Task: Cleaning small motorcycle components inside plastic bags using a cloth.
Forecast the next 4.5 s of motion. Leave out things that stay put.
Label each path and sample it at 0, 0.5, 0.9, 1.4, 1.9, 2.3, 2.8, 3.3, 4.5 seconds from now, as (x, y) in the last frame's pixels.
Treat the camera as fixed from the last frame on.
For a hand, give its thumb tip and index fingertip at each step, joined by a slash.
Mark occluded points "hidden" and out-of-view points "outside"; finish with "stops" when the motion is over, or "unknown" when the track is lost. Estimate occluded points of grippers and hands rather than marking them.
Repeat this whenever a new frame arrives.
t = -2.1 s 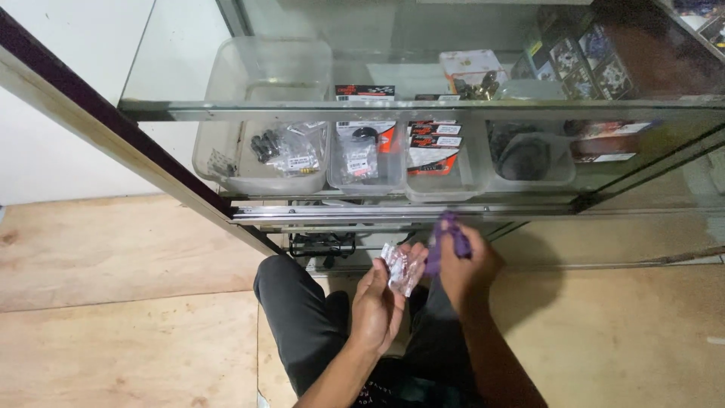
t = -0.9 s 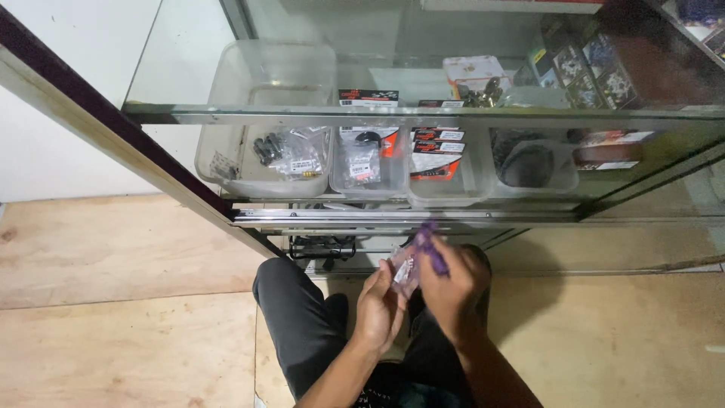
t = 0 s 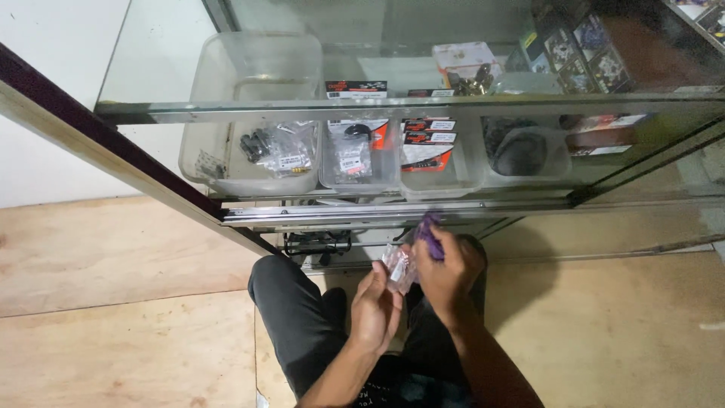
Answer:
purple cloth: (429, 236) (435, 237) (408, 300) (406, 301) (399, 287) (403, 251) (384, 282) (387, 273) (401, 296)
small clear parts bag with white label: (399, 266) (398, 264) (387, 249) (380, 251) (393, 249) (390, 256) (386, 249) (392, 247) (393, 249)
left hand: (376, 265)/(404, 253) (375, 258)/(408, 245) (362, 241)/(396, 230) (354, 241)/(387, 229) (373, 245)/(399, 232) (362, 238)/(402, 236) (357, 234)/(397, 230) (368, 240)/(394, 229) (370, 242)/(395, 228)
right hand: (422, 230)/(427, 227) (428, 238)/(434, 226) (417, 301)/(395, 277) (413, 296)/(392, 269) (403, 287)/(389, 267) (406, 261)/(397, 234) (391, 290)/(372, 265) (396, 279)/(382, 260) (412, 292)/(392, 268)

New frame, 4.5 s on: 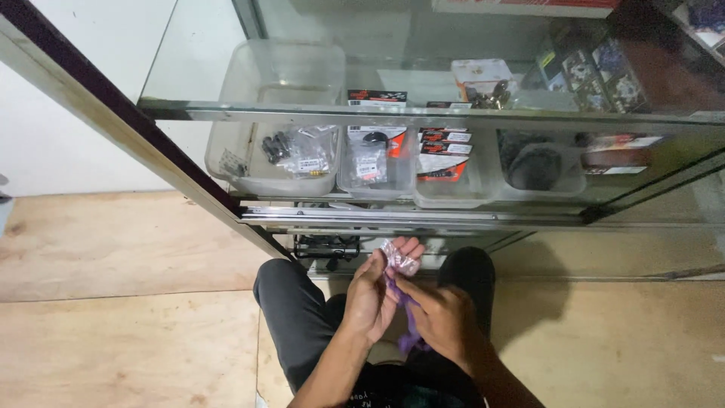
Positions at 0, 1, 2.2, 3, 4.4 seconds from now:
purple cloth: (404, 306) (394, 301) (403, 302) (438, 298) (393, 292)
small clear parts bag with white label: (399, 258) (393, 255) (398, 262) (390, 262) (384, 262)
left hand: (377, 251)/(402, 238) (373, 251)/(397, 238) (378, 246)/(411, 245) (371, 246)/(397, 237) (358, 244)/(393, 237)
right hand: (415, 302)/(396, 277) (401, 295)/(383, 268) (404, 303)/(385, 278) (437, 293)/(432, 282) (408, 310)/(396, 305)

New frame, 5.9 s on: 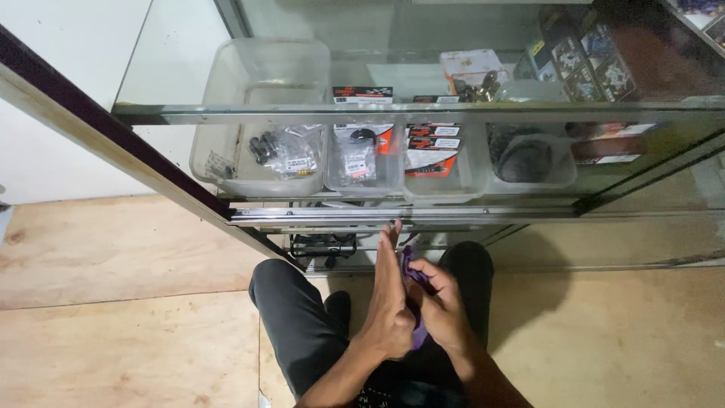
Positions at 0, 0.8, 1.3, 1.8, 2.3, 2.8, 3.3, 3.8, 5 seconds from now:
purple cloth: (415, 279) (429, 281) (409, 266) (420, 251) (417, 249) (423, 271) (423, 261) (449, 285) (446, 293)
small clear parts bag with white label: hidden (394, 270) (386, 262) (406, 262) (403, 273) (387, 255) (395, 247) (373, 160) (360, 163)
left hand: (401, 316)/(385, 234) (401, 279)/(400, 267) (401, 271)/(406, 258) (403, 257)/(405, 255) (414, 275)/(422, 276) (398, 258)/(404, 250) (368, 254)/(390, 240) (350, 176)/(360, 167) (302, 141)/(303, 134)
right hand: (406, 287)/(403, 267) (412, 278)/(409, 276) (402, 272)/(406, 237) (427, 254)/(421, 241) (421, 250)/(427, 242) (411, 283)/(429, 233) (421, 258)/(417, 244) (443, 282)/(440, 272) (441, 291)/(440, 284)

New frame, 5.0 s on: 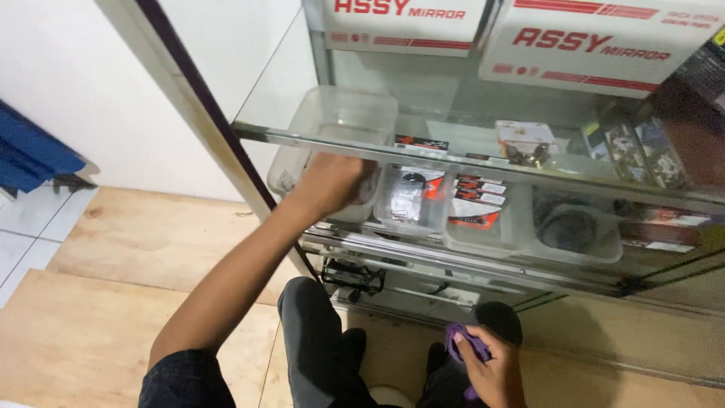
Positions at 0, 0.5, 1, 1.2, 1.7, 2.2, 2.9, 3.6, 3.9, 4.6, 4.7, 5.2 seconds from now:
purple cloth: (463, 343) (456, 349) (468, 356) (470, 351) (441, 311) (445, 275) (459, 281) (460, 277) (428, 295) (434, 293) (452, 285) (457, 284)
small clear bag with bluish metal parts: hidden hidden hidden hidden (405, 278) (415, 291) (422, 288) (425, 296) (411, 288) (413, 286) (418, 289) (428, 299)
left hand: (363, 173)/(365, 168) (352, 153)/(353, 150) (360, 155)/(357, 157) (353, 147)/(357, 143) (406, 276)/(414, 268) (409, 286)/(428, 277) (411, 284)/(436, 280) (410, 291)/(433, 285) (410, 287)/(436, 279) (399, 283)/(422, 282) (397, 281)/(425, 276) (415, 291)/(438, 287)
right hand: (458, 340)/(460, 334) (450, 345)/(448, 342) (462, 352)/(461, 349) (465, 348)/(463, 344) (429, 306)/(440, 293) (442, 270)/(449, 266) (459, 275)/(460, 263) (462, 269)/(463, 263) (427, 293)/(432, 285) (440, 292)/(439, 287) (456, 289)/(456, 288) (458, 278)/(459, 275)

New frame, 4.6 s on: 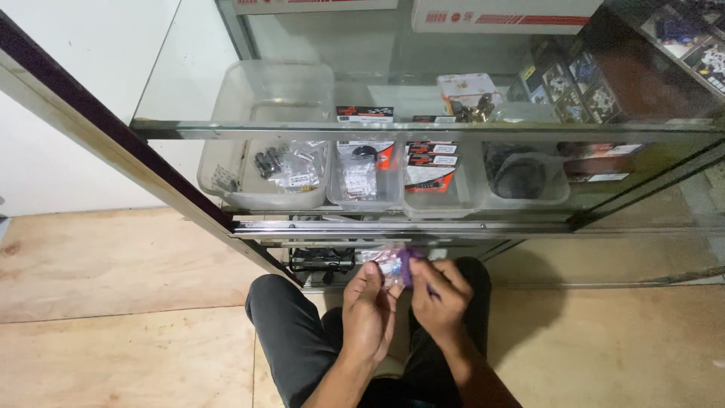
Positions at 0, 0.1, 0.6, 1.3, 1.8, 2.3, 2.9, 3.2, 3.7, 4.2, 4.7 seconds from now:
purple cloth: (410, 266) (426, 252) (430, 251) (445, 244) (424, 268) (414, 274) (420, 281) (435, 270) (463, 256) (453, 256) (450, 254)
small clear bag with bluish metal parts: (387, 265) (393, 267) (405, 274) (414, 281) (399, 281) (404, 290) (410, 295) (407, 268) (404, 267) (409, 274) (414, 278)
left hand: (372, 265)/(395, 258) (370, 264)/(397, 251) (390, 269)/(413, 259) (397, 275)/(422, 272) (416, 294)/(421, 280) (412, 311)/(422, 298) (410, 312)/(424, 302) (407, 281)/(407, 264) (393, 265)/(405, 254) (404, 277)/(413, 264) (417, 292)/(415, 264)
right hand: (415, 264)/(414, 259) (430, 256)/(430, 255) (430, 245)/(431, 241) (439, 245)/(442, 238) (405, 273)/(411, 267) (401, 282)/(401, 271) (411, 282)/(411, 279) (422, 266)/(425, 260) (453, 252)/(461, 253) (441, 248)/(450, 248) (436, 245)/(443, 247)

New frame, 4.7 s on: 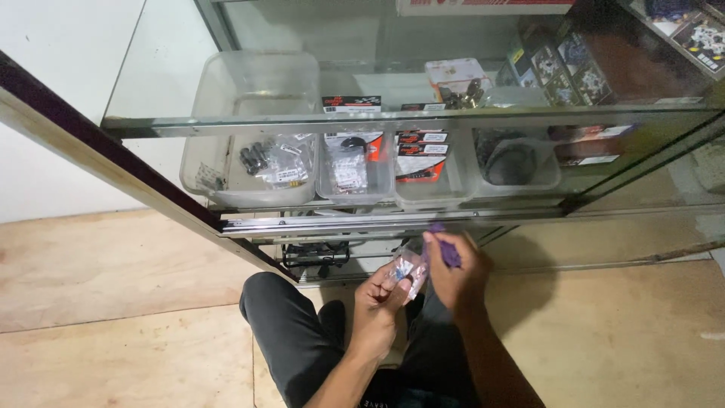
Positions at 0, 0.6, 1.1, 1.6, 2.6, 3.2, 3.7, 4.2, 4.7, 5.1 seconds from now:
purple cloth: (442, 247) (428, 259) (437, 241) (436, 246) (413, 268) (408, 296) (415, 300) (416, 264) (413, 266) (422, 300)
small clear bag with bluish metal parts: (407, 272) (400, 275) (408, 275) (410, 281) (400, 283) (396, 265) stops
left hand: (409, 286)/(407, 258) (405, 287)/(407, 258) (408, 290)/(412, 261) (414, 297)/(416, 267) (411, 298)/(419, 284) (383, 273)/(395, 266) (385, 272)/(389, 257) (387, 268)/(396, 260) (390, 270)/(399, 261) (388, 276)/(402, 268)
right hand: (428, 238)/(435, 240) (408, 257)/(415, 255) (421, 235)/(428, 234) (421, 240)/(431, 242) (401, 268)/(405, 260) (390, 291)/(388, 283) (413, 309)/(410, 302) (407, 257)/(412, 261) (405, 263)/(413, 259) (422, 255)/(426, 254)

